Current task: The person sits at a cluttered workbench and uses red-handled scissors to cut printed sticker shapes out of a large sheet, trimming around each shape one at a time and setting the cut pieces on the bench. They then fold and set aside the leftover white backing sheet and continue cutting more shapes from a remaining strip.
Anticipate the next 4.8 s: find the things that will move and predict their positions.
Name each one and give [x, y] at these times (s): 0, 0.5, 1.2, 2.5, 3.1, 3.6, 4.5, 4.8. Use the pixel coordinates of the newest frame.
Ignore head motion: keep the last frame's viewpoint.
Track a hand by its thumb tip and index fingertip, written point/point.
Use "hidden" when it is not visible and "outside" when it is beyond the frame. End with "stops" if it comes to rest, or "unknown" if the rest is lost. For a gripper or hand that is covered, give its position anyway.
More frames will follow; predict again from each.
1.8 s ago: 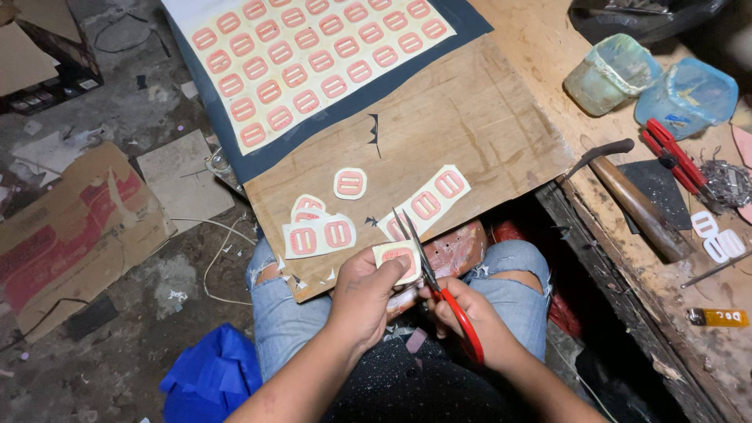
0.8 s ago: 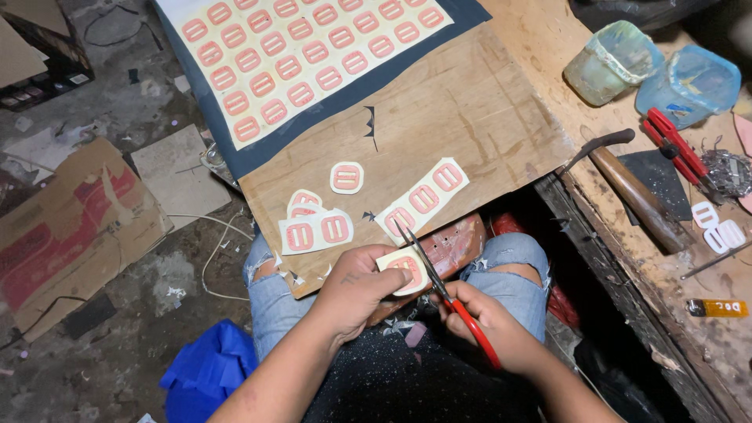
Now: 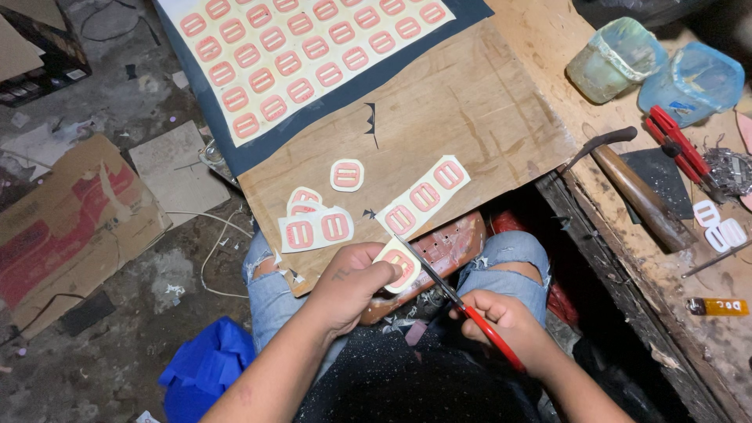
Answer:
red-handled scissors: [456, 301] [449, 296] [465, 293] [440, 292] [480, 233] [426, 297] [422, 280] [403, 284]
single pink buckle sticker: [397, 267] [406, 268] [384, 257] [308, 194] stops
pink buckle sticker piece on white backing: [317, 230] [317, 230] [317, 230] [333, 235] [416, 270] [364, 214] [366, 235] [334, 244]
pink buckle sticker cutout: hidden hidden hidden hidden hidden hidden [390, 219] [327, 221]
left hand: [395, 271]/[413, 268] [408, 267]/[419, 260] [382, 259]/[384, 239] [340, 253]/[294, 200] [401, 288]/[389, 247] [358, 230]/[349, 209] [371, 243]/[362, 224] [340, 247]/[339, 226]
right hand: [460, 327]/[454, 319] [451, 323]/[440, 309] [468, 317]/[465, 317] [441, 315]/[439, 310] [438, 264]/[440, 246] [423, 318]/[416, 304] [418, 296]/[423, 301] [407, 294]/[391, 297]

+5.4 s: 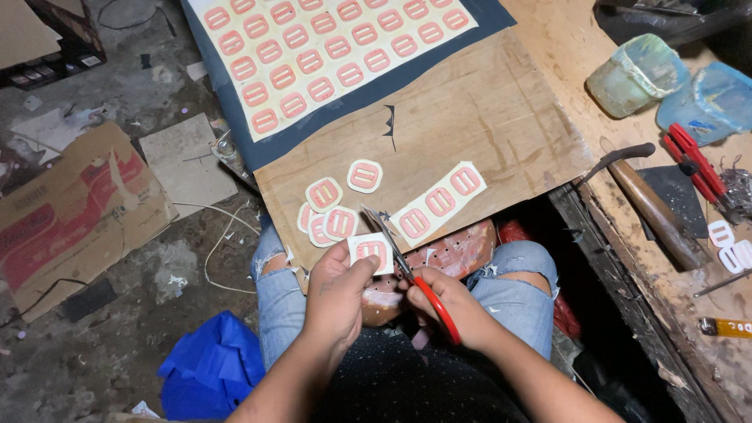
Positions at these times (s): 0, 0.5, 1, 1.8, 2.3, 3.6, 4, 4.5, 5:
red-handled scissors: [411, 277] [433, 277] [432, 279] [433, 267] [442, 270] [439, 266] [436, 270] [449, 267] [453, 260]
pink buckle sticker piece on white backing: [371, 254] [374, 244] [369, 235] [381, 239] [373, 237] [371, 235] [389, 245] [369, 226] hidden
left hand: [375, 259]/[376, 239] [372, 249]/[371, 229] [374, 231]/[376, 222] [388, 243]/[398, 238] [379, 243]/[392, 232] [379, 237]/[385, 227] [395, 248]/[404, 242] [375, 234]/[371, 209] [405, 243]/[396, 211]
right hand: [408, 290]/[402, 292] [434, 298]/[441, 301] [432, 300]/[435, 299] [433, 288]/[431, 285] [443, 293]/[451, 294] [437, 288]/[434, 280] [430, 290]/[427, 281] [447, 288]/[449, 288] [450, 278]/[444, 276]

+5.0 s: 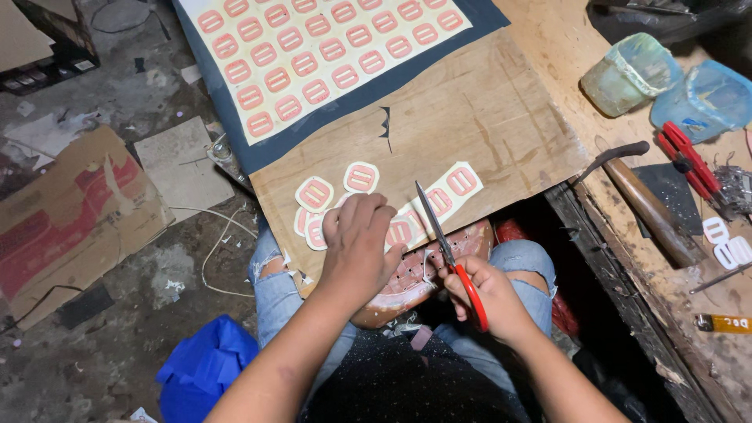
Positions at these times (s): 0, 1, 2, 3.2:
red-handled scissors: [451, 261] [434, 293] [464, 303] [465, 314]
pink buckle sticker cutout: hidden [377, 218] [415, 258] [427, 270]
left hand: [402, 245]/[393, 213] [382, 217]/[374, 204] [426, 259]/[423, 245] [435, 281]/[441, 274]
right hand: [448, 278]/[442, 277] [432, 314]/[420, 294] [459, 319]/[451, 311] [465, 329]/[450, 315]

